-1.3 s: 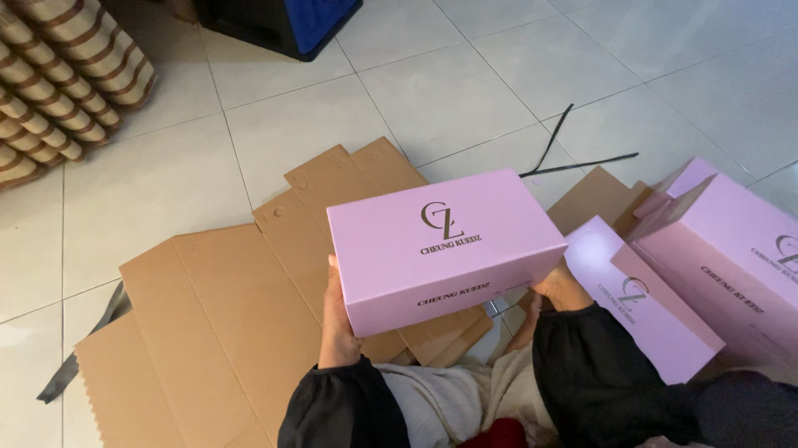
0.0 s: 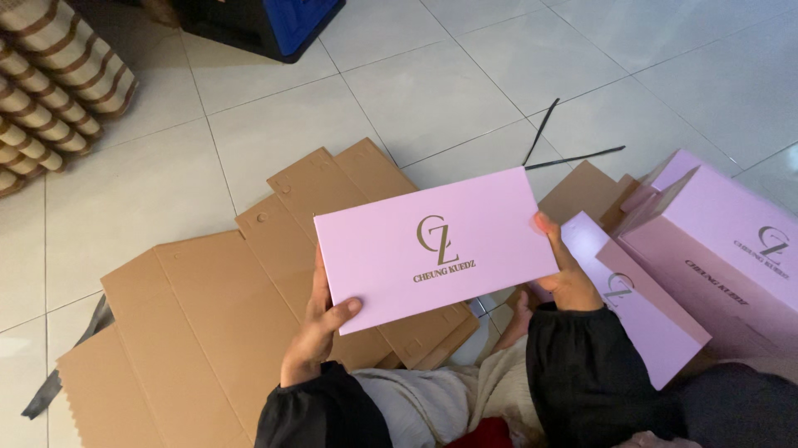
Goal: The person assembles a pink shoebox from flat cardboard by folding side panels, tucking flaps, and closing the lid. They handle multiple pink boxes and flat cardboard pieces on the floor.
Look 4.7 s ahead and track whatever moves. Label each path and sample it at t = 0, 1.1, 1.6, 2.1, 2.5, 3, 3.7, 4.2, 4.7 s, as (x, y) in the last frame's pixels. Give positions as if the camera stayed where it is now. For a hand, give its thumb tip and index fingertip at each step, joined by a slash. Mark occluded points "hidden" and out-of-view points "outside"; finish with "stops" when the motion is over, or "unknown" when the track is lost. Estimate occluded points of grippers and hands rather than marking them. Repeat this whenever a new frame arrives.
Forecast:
pink shoebox with gold logo: (435, 249) (395, 283) (394, 283) (413, 256) (425, 268) (431, 279) (424, 285) (428, 294) (430, 299)
left hand: (355, 308)/(328, 243) (409, 291)/(375, 248) (293, 271)/(270, 274) (278, 280)/(302, 242) (283, 289)/(307, 254) (305, 288)/(315, 264) (295, 278)/(319, 275) (309, 275)/(333, 281) (309, 272)/(335, 280)
right hand: (538, 209)/(505, 209) (416, 270)/(429, 224) (482, 225)/(487, 220) (524, 211)/(493, 216) (529, 215)/(499, 212) (532, 221)/(501, 220) (538, 220)/(494, 219) (530, 221)/(502, 230) (525, 216)/(500, 237)

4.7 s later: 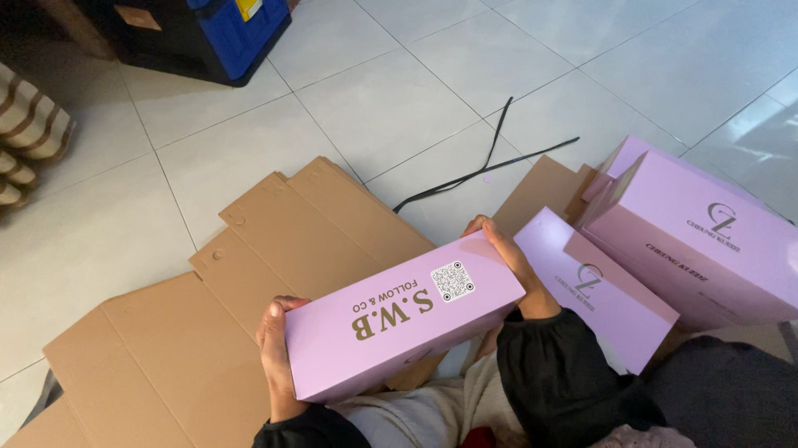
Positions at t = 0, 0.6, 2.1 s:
pink shoebox with gold logo: (403, 319) (404, 326) (435, 370)
left hand: (273, 307)/(304, 311) (283, 293)/(314, 301) (328, 314)/(370, 317)
right hand: (488, 222)/(467, 244) (473, 218)/(457, 244) (505, 242)/(474, 270)

